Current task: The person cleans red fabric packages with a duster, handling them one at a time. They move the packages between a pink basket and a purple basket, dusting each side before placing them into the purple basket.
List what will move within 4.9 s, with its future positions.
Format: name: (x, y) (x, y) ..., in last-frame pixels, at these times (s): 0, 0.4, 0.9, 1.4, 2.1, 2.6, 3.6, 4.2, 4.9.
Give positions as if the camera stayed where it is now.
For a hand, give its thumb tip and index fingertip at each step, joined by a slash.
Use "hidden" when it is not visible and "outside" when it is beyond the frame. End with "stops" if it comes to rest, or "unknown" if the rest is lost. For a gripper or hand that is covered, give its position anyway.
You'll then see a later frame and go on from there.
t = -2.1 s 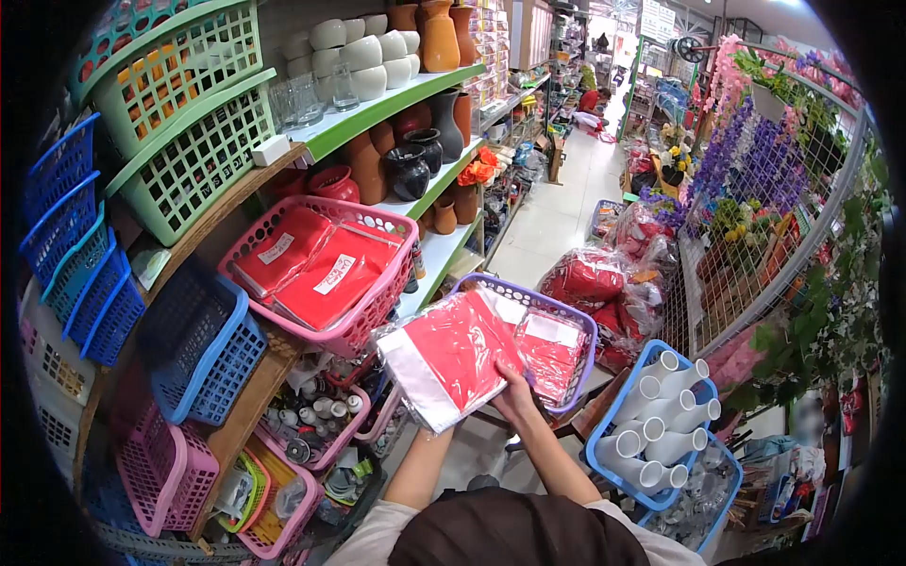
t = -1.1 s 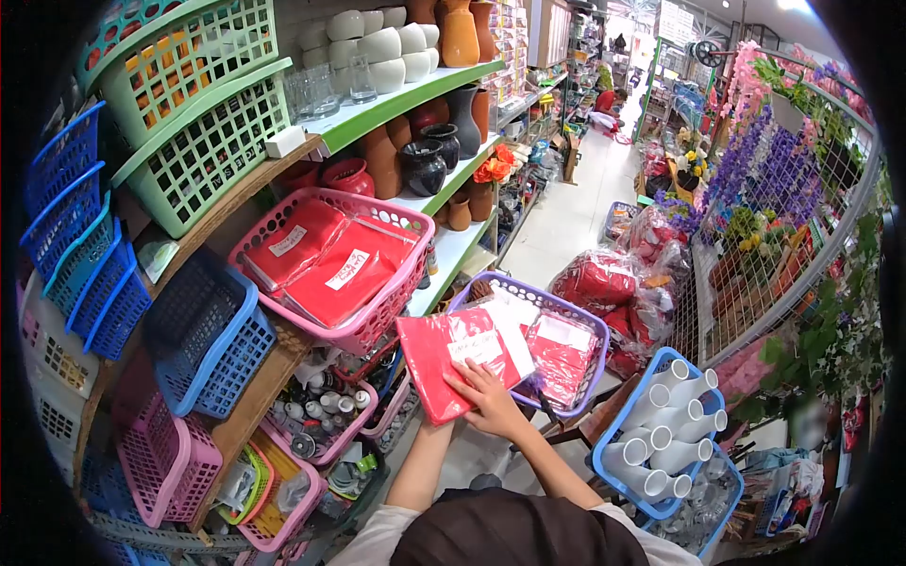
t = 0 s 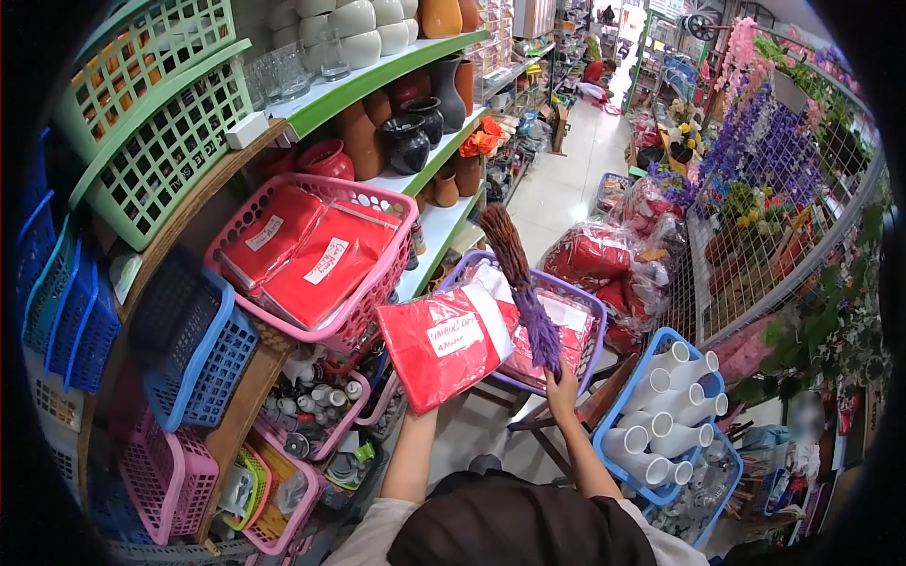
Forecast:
red and white fabric package with large label: hidden hidden hidden hidden hidden hidden hidden (463, 316) (375, 316)
brown and purple feather duster: (527, 297) (461, 375) (461, 389) (454, 398) (524, 311) (473, 326) (530, 306) (523, 302) (514, 297)
right hand: (547, 371)/(557, 356) (540, 422)/(542, 405) (554, 420)/(556, 406) (547, 427)/(547, 411) (563, 393)/(570, 380) (535, 392)/(539, 383) (545, 340)/(554, 332) (543, 311)/(543, 299) (453, 281)/(451, 267)

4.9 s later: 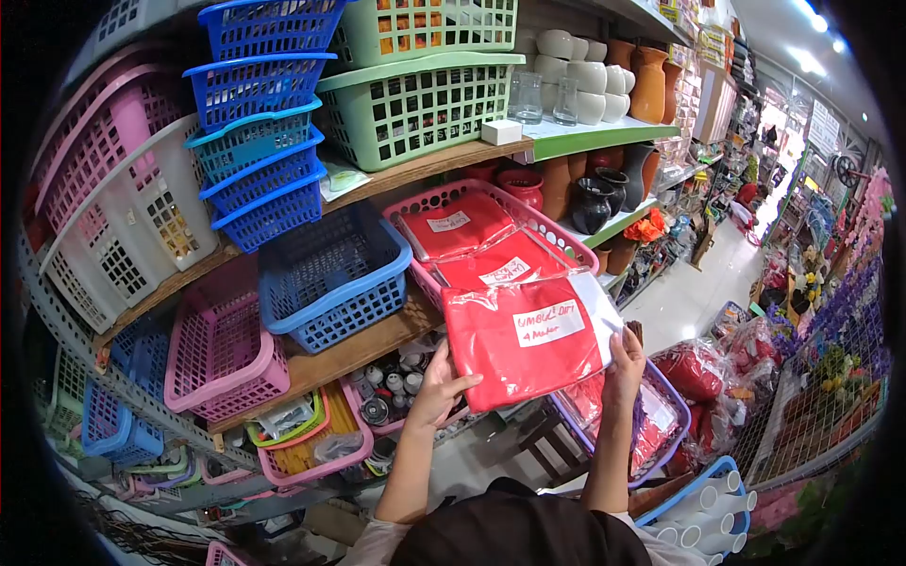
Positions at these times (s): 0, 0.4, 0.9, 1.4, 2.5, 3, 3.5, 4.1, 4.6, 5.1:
red and white fabric package with large label: (531, 337) (518, 294) (500, 274) stops
brown and purple feather duster: (636, 389) (636, 389) (636, 389) (636, 389) (632, 387) (637, 399) (644, 397) (677, 346) (703, 341) (622, 379)
red and white fabric package: hidden hidden hidden hidden (599, 372) (599, 372) (611, 382) (601, 382) (586, 385) hidden
left hand: (483, 377)/(467, 330) (474, 325)/(442, 281) (483, 299)/(468, 285) (486, 301)/(465, 287) (601, 415)/(609, 402) (585, 421)/(595, 399) (605, 384)/(606, 382) (575, 339)/(586, 336) unknown
right hand: (615, 335)/(616, 324) (596, 286)/(598, 277) (563, 257)/(565, 240) (557, 267)/(559, 259) (631, 446)/(645, 429) (624, 455)/(638, 451) (624, 453)/(629, 448) (646, 412)/(650, 419) (642, 412)/(651, 416) (636, 467)/(643, 451)

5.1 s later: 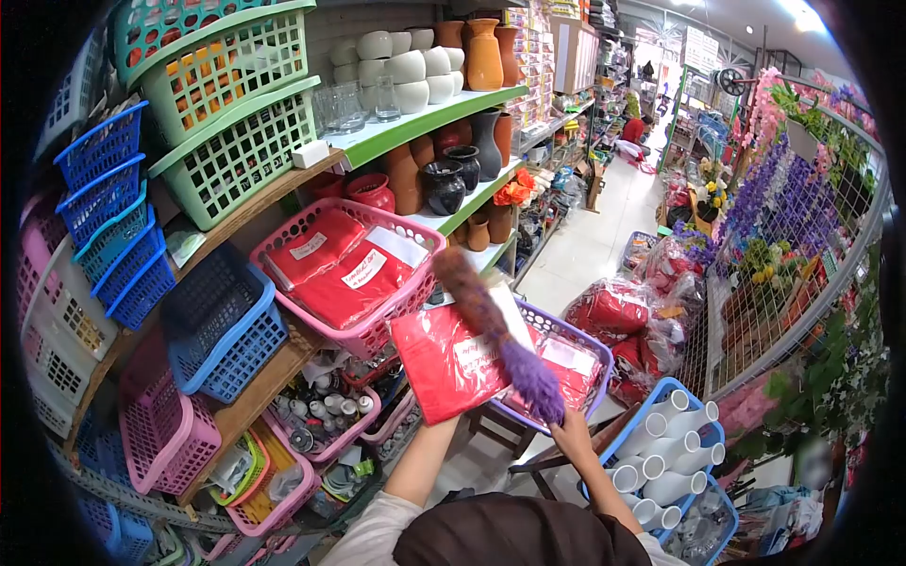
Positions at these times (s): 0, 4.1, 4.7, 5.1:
brown and purple feather duster: (505, 342) (538, 330) stops
red and white fabric package: hidden (518, 354) (501, 350) (457, 368)
right hand: (552, 422)/(554, 404) (580, 358)/(555, 347) (514, 387)/(510, 361) (517, 397)/(524, 372)

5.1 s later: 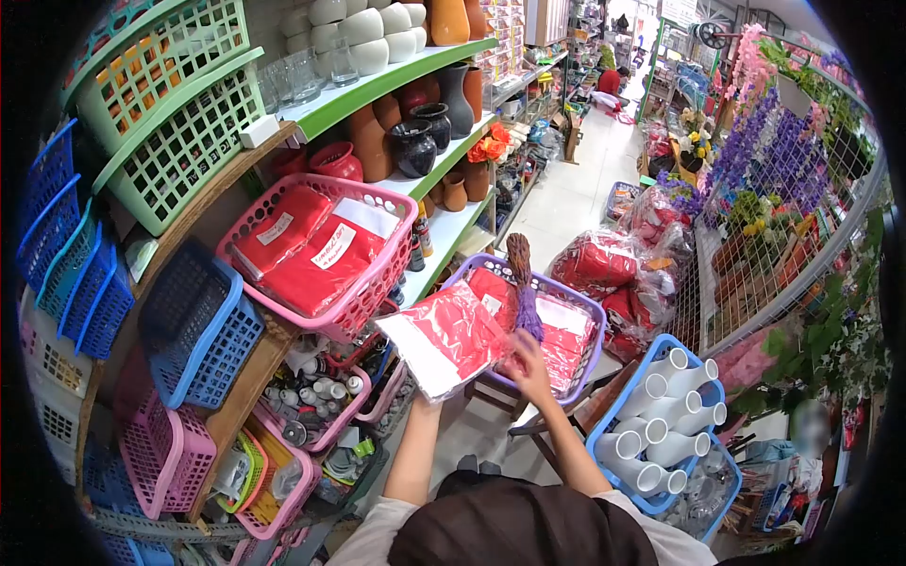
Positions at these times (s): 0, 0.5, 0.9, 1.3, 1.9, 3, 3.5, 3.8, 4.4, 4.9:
brown and purple feather duster: (525, 294) (532, 304) (506, 302) (456, 365) (505, 324) (498, 311) (453, 358) (499, 298) (516, 302) (384, 263)
red and white fabric package: (443, 340) (437, 347) (438, 338) (456, 323) (442, 333) hidden hidden hidden (442, 328) (453, 321)
left hand: (420, 355)/(441, 346) (420, 371)/(419, 355) (409, 362)/(414, 342) (411, 351)/(416, 332) (414, 349)/(421, 344) unknown
right hand: (509, 368)/(514, 340) (536, 361)/(546, 348) (544, 376)/(546, 367) (549, 406)/(548, 393) (553, 398)/(560, 390) (549, 386)/(554, 382) (537, 400)/(538, 386) (534, 364)/(539, 358) (524, 349)/(530, 348) (534, 316)/(525, 307)

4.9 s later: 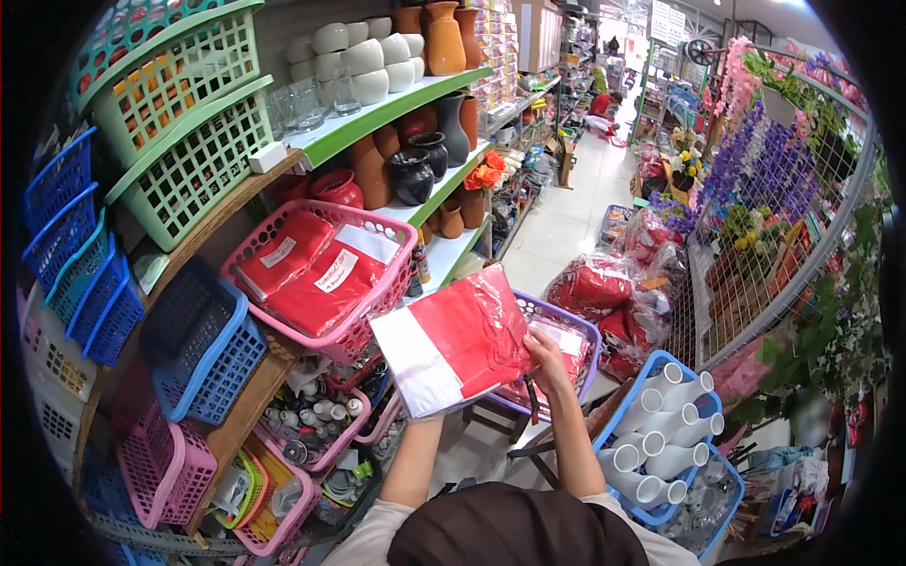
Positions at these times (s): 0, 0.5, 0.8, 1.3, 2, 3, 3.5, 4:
red and white fabric package: (452, 341) (411, 330) (377, 327) (318, 267) (305, 262) (280, 255) stops
left hand: (415, 354)/(435, 341) (313, 351)/(359, 331) (309, 370)/(324, 343) (284, 316)/(245, 289) (279, 287)/(271, 279) (292, 284)/(288, 279) (324, 306)/(319, 298) (419, 360)/(425, 348)
right hand: (529, 336)/(521, 328) (488, 313)/(479, 297) (449, 291)/(440, 280) (377, 235)/(364, 216) (346, 235)/(346, 231) (326, 259)/(326, 245) (331, 308)/(330, 296) (436, 347)/(433, 329)

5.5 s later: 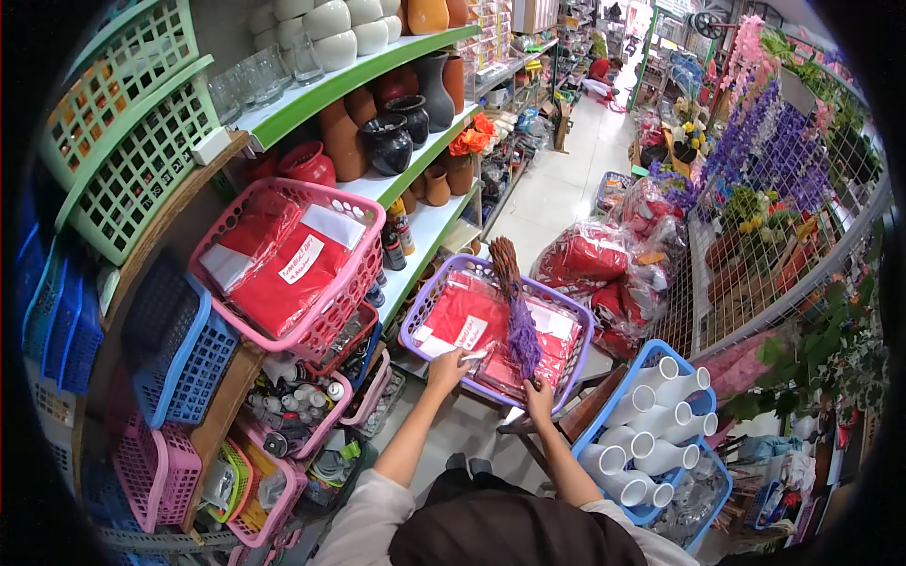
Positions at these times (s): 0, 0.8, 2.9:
brown and purple feather duster: (518, 314) (544, 315) (437, 418)
red and white fabric package: (460, 325) (476, 372) hidden
left hand: (468, 365)/(466, 357) (435, 387)/(422, 374) unknown
right hand: (526, 379)/(533, 376) (519, 370)/(530, 365) (543, 417)/(546, 403)

